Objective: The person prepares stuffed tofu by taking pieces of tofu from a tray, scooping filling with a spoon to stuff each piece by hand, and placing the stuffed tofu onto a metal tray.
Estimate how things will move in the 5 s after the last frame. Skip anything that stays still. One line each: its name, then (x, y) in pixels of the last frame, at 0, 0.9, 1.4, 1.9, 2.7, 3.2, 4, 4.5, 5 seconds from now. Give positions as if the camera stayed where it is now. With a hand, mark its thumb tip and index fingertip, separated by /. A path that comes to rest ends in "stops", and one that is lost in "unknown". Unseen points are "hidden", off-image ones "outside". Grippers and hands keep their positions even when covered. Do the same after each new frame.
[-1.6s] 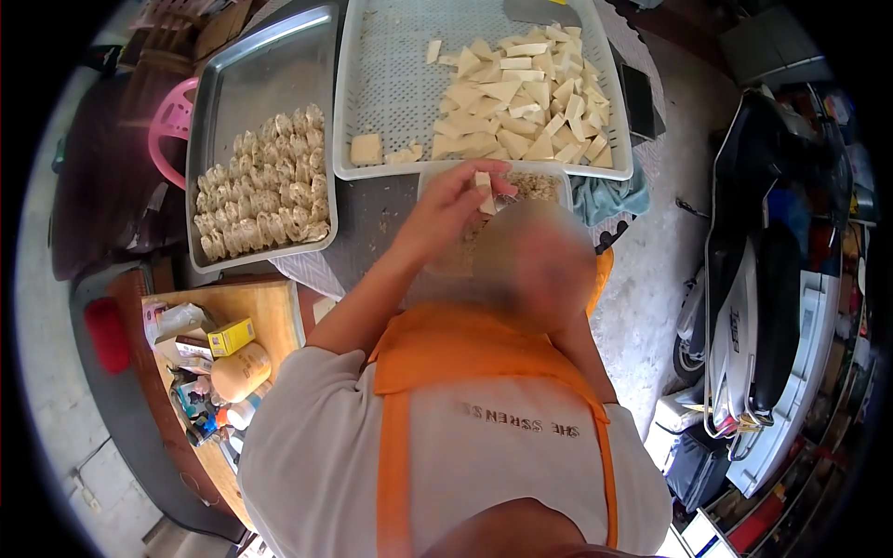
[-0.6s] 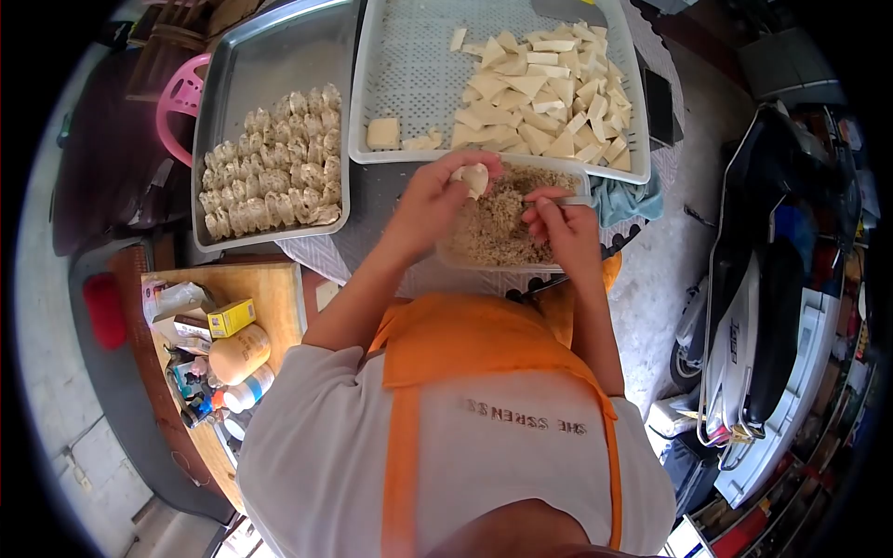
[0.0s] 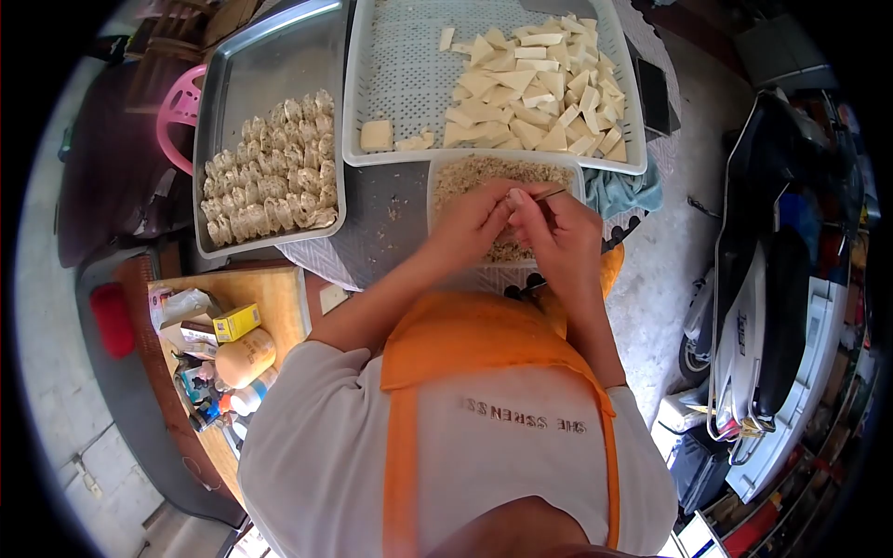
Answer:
metal spoon: (539, 197) (558, 210) (550, 206) (568, 213) (559, 221) (573, 213) (548, 220) stops
triangular tofu piece: (511, 202) (509, 198) (490, 192) (485, 200) (488, 212) (509, 196) (481, 212) (486, 203) (488, 204)
left hand: (508, 207)/(523, 190) (516, 200)/(524, 187) (479, 165)/(500, 165) (483, 169)/(504, 177) (489, 168)/(489, 209) (506, 199)/(518, 176) (486, 171)/(483, 208) (503, 191)/(513, 197) (492, 180)/(486, 218)
right hand: (524, 200)/(522, 198) (559, 201)/(549, 204) (563, 201)/(551, 200) (582, 209)/(570, 204) (574, 216)/(563, 213) (587, 204)/(572, 204) (554, 214)/(544, 213) (547, 218)/(538, 217) unknown

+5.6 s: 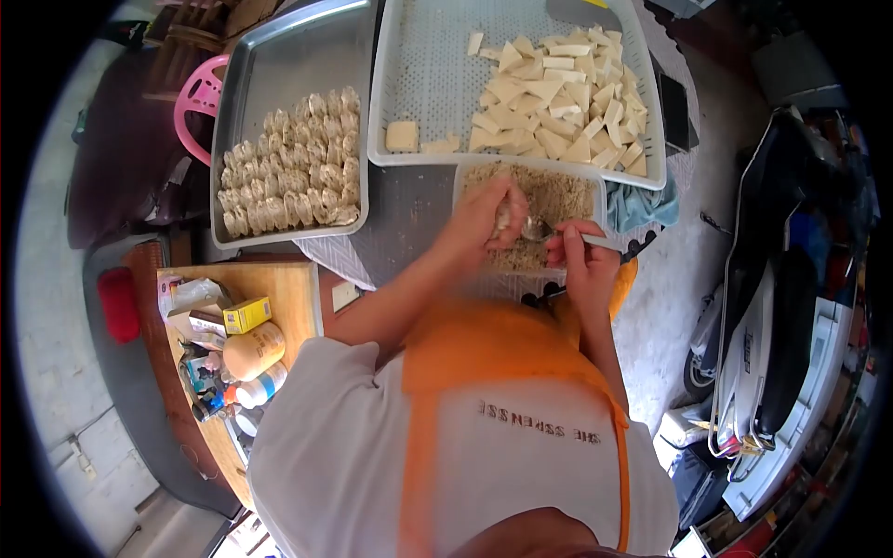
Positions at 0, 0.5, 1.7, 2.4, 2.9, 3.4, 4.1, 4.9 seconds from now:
metal spoon: (564, 234) (567, 234) (573, 229) (572, 233) (570, 233) (571, 233) (592, 231) (587, 232)
triangular tofu piece: (502, 213) (504, 218) (506, 219) (502, 212) (505, 214) (522, 213) (519, 209) (516, 218)
left hand: (511, 179)/(513, 209) (505, 179)/(499, 219) (507, 176)/(505, 217) (505, 173)/(517, 203) (505, 174)/(506, 217) (513, 183)/(528, 194) (517, 179)/(535, 193) (519, 182)/(540, 204)
right hand: (569, 231)/(559, 232) (571, 230)/(562, 229) (576, 224)/(568, 221) (573, 228)/(565, 225) (573, 228)/(565, 226) (580, 226)/(567, 226) (609, 225)/(595, 225) (598, 228)/(587, 224)

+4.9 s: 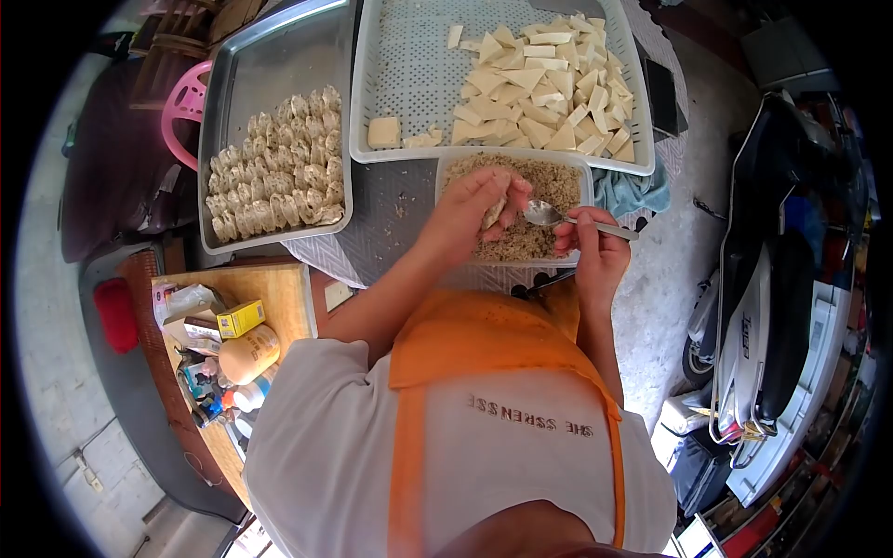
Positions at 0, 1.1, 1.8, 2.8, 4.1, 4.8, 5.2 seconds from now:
metal spoon: (573, 220) (553, 213) (551, 213) (559, 217) (551, 217) (565, 204) (546, 202)
triangular tofu piece: (494, 208) (230, 127) (228, 151) (244, 135) stops
triangular tofu piece: hidden hidden hidden (428, 79) (510, 195) (499, 187) (494, 185)
left hand: (500, 172)/(523, 194) (246, 99)/(245, 94) (246, 117)/(251, 116) (419, 82)/(436, 71) (506, 193)/(528, 175) (497, 195)/(522, 175) (522, 203)/(539, 194)
right hand: (584, 215)/(573, 212) (559, 210)/(551, 209) (557, 210)/(548, 210) (562, 213)/(554, 211) (551, 218)/(547, 210) (577, 195)/(560, 196) (532, 197)/(533, 203)

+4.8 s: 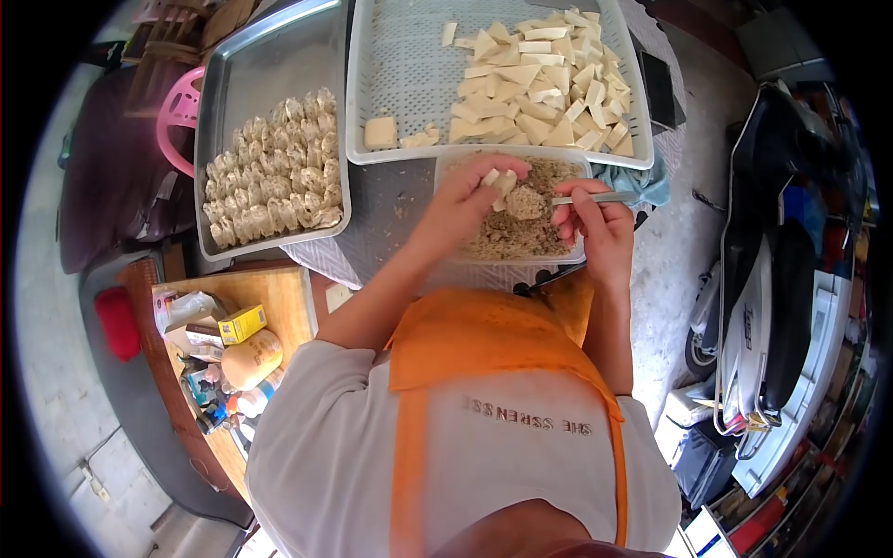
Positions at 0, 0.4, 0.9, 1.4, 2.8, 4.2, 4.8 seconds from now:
metal spoon: (565, 201) (547, 199) (528, 194) (575, 205) (552, 204) (569, 211) (569, 216)
triangular tofu piece: (498, 186) (493, 184) (487, 181) (522, 200) (500, 198) (494, 212) (514, 200)
left hand: (497, 193)/(521, 172) (523, 201)/(539, 191) (490, 165)/(502, 165) (522, 193)/(531, 193) (484, 164)/(515, 183) (503, 175)/(513, 205) (505, 161)/(523, 184)
right hand: (577, 192)/(561, 193) (532, 195)/(534, 201) (524, 187)/(521, 201) (578, 193)/(565, 201) (569, 195)/(556, 193) (575, 207)/(564, 207) (572, 209)/(560, 210)

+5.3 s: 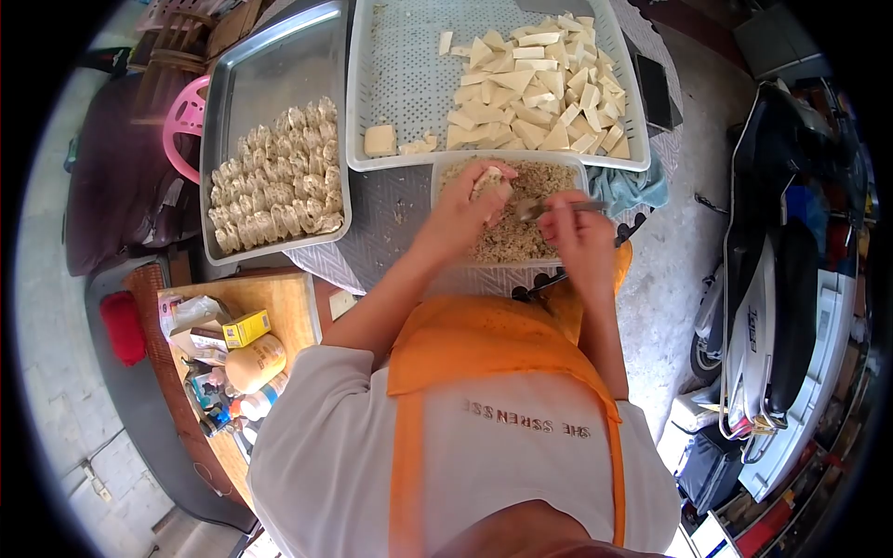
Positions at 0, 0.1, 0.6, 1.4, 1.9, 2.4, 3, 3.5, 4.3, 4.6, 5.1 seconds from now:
metal spoon: (555, 208) (530, 218) (569, 216) (559, 220) (554, 223) (554, 224) (578, 208) (571, 213) (561, 215) (559, 216) (553, 218)
triangular tofu piece: (487, 186) (485, 193) (514, 203) (486, 208) (485, 208) (490, 211) (498, 193) (483, 206) (488, 211) (480, 212) (490, 197)
left hand: (502, 189)/(513, 182) (495, 177)/(508, 176) (515, 193)/(521, 200) (491, 164)/(484, 206) (490, 162)/(502, 193) (490, 173)/(488, 210) (510, 195)/(515, 187) (483, 168)/(491, 198) (491, 175)/(513, 192) (485, 171)/(489, 205) (483, 169)/(498, 171)
right hand: (555, 207)/(549, 209) (526, 216)/(522, 220) (568, 210)/(559, 210) (559, 214)/(549, 220) (554, 215)/(546, 222) (556, 216)/(546, 222) (596, 200)/(579, 201) (579, 205)/(568, 204) (563, 209)/(551, 216) stops

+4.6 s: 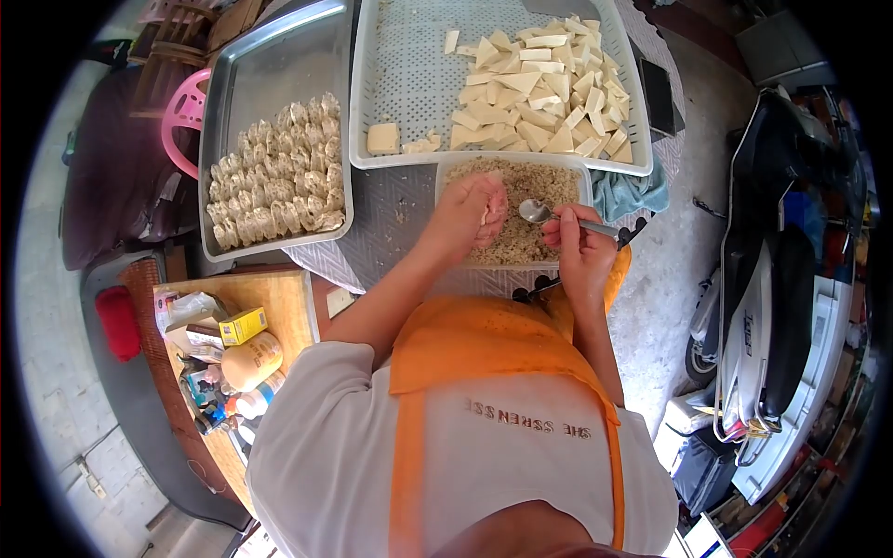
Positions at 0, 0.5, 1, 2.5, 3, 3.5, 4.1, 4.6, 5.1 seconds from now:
metal spoon: (564, 219) (557, 221) (590, 217) (557, 221) (556, 219) (555, 219) (553, 222) (573, 223) (541, 237)
triangular tofu piece: (486, 213) (496, 199) (499, 192) hidden (231, 137) hidden hidden hidden hidden
triangular tofu piece: (451, 42) (451, 42) (451, 42) (451, 42) (451, 42) (451, 42) (446, 35) (480, 164) (519, 193)
left hand: (492, 173)/(494, 207) (490, 170)/(504, 173) (515, 201)/(523, 189) (261, 94)/(271, 95) (232, 126)/(233, 124) (250, 93)/(255, 90) (444, 31)/(439, 24) (482, 159)/(502, 141) (511, 192)/(539, 172)
right hand: (566, 214)/(554, 220) (568, 213)/(554, 217) (607, 211)/(590, 210) (564, 215)/(554, 217) (559, 213)/(549, 213) (557, 214)/(550, 215) (555, 217)/(548, 221) (573, 223)/(566, 218) (543, 237)/(541, 225)

